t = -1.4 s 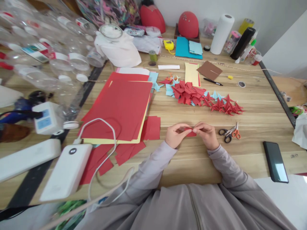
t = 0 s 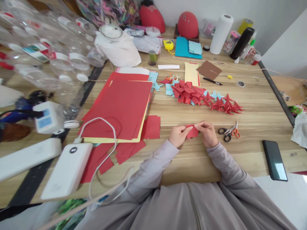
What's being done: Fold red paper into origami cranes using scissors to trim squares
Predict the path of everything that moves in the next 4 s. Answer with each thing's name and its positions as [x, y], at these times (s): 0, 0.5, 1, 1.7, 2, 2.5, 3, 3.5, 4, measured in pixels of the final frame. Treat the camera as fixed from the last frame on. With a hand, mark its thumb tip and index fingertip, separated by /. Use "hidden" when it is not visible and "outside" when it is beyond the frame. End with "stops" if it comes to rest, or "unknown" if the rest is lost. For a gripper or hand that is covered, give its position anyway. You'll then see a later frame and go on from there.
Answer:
small folded red paper: [192, 131] [194, 128] [194, 127] [193, 130] [194, 136] [194, 138] [195, 135] [196, 136] [193, 133]
left hand: [193, 127]/[190, 136] [192, 127]/[188, 137] [193, 127]/[189, 137] [192, 127]/[192, 131] [193, 131]/[192, 138] [193, 133]/[189, 140] [191, 133]/[191, 138] [192, 131]/[192, 135] [191, 128]/[191, 131]
right hand: [195, 126]/[197, 127] [197, 123]/[199, 125] [197, 123]/[199, 125] [196, 124]/[196, 124] [191, 127]/[193, 131] [190, 129]/[194, 133] [193, 126]/[196, 130] [192, 129]/[196, 129] [193, 129]/[194, 128]

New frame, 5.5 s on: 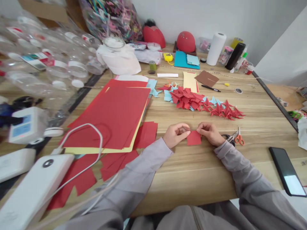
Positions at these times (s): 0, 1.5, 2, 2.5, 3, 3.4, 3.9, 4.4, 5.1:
small folded red paper: [194, 137] [188, 136] [186, 133] [192, 130] [192, 130] [192, 133] [192, 133] [196, 131] [196, 137]
left hand: [190, 132]/[189, 130] [193, 130]/[192, 132] [190, 125]/[190, 128] [191, 129]/[191, 129] [192, 130]/[193, 132] [193, 132]/[191, 134] [193, 130]/[191, 134] [196, 127]/[196, 130] [194, 130]/[191, 138]
right hand: [196, 130]/[198, 133] [190, 136]/[194, 138] [191, 135]/[193, 136] [195, 129]/[196, 128] [193, 132]/[193, 131] [193, 133]/[194, 133] [192, 131]/[195, 133] [197, 125]/[198, 128] [193, 127]/[194, 130]

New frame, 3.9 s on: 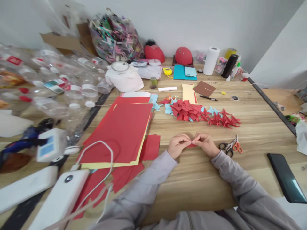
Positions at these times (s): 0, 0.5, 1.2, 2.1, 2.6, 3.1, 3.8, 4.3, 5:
small folded red paper: [191, 144] [195, 142] [195, 147] [198, 140] [190, 144] [189, 143] [187, 141] [188, 140] [189, 140]
left hand: [192, 142]/[190, 145] [195, 139]/[195, 140] [194, 141]/[191, 148] [188, 138]/[189, 143] [192, 137]/[191, 139] [191, 135]/[190, 139] [186, 131]/[189, 137] [186, 130]/[187, 134] [190, 136]/[190, 132]
right hand: [192, 143]/[194, 144] [196, 137]/[197, 138] [192, 138]/[194, 141] [199, 131]/[200, 135] [192, 139]/[193, 141] [192, 138]/[192, 140] [191, 138]/[191, 139] [189, 141]/[191, 143] [193, 138]/[191, 138]

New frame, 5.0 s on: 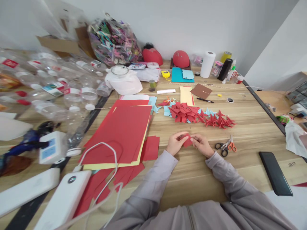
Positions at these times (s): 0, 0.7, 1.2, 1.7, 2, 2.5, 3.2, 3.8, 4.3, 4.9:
small folded red paper: [187, 141] [190, 134] [191, 133] [190, 133] [183, 132] [184, 133] [190, 132] [189, 131] stops
left hand: [188, 137]/[188, 133] [188, 135]/[188, 134] [189, 136]/[188, 134] [187, 135]/[185, 132] [184, 133]/[181, 131] [182, 131]/[182, 131] [187, 134]/[185, 134] [188, 134]/[184, 134] [191, 136]/[189, 135] [186, 132]/[183, 131]
right hand: [191, 139]/[189, 139] [196, 135]/[194, 135] [194, 136]/[194, 134] [192, 140]/[190, 136] [190, 141]/[187, 138] [189, 143]/[186, 135] [191, 140]/[189, 135] [193, 136]/[192, 136] [192, 135]/[196, 135] [191, 136]/[192, 134]

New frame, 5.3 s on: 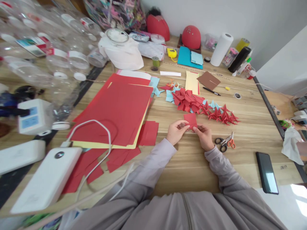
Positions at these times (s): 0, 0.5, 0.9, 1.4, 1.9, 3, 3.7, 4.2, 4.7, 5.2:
right hand: [193, 128]/[193, 126] [194, 126]/[193, 127] [194, 126]/[194, 127] [195, 126]/[195, 127] [195, 126]/[195, 127] [195, 126]/[195, 127] [194, 127]/[194, 128] [193, 129]/[193, 129] [192, 128]/[190, 132] [192, 128]/[190, 133]

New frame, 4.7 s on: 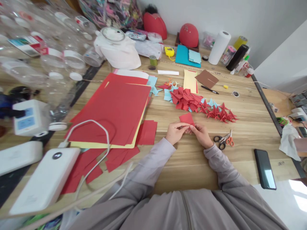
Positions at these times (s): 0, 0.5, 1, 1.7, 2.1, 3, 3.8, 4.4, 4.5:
left hand: [190, 126]/[191, 126] [191, 126]/[190, 125] [190, 126]/[190, 125] [188, 123]/[187, 123] [188, 122]/[187, 122] [190, 127]/[188, 120] [188, 124]/[186, 118] [191, 128]/[189, 121] [191, 128]/[189, 121]
right hand: [190, 126]/[188, 130] [190, 127]/[189, 131] [189, 128]/[189, 131] [190, 126]/[195, 131] [194, 123]/[196, 131] [189, 127]/[194, 132] [193, 125]/[197, 130] [189, 129]/[189, 130] [189, 129]/[190, 130]

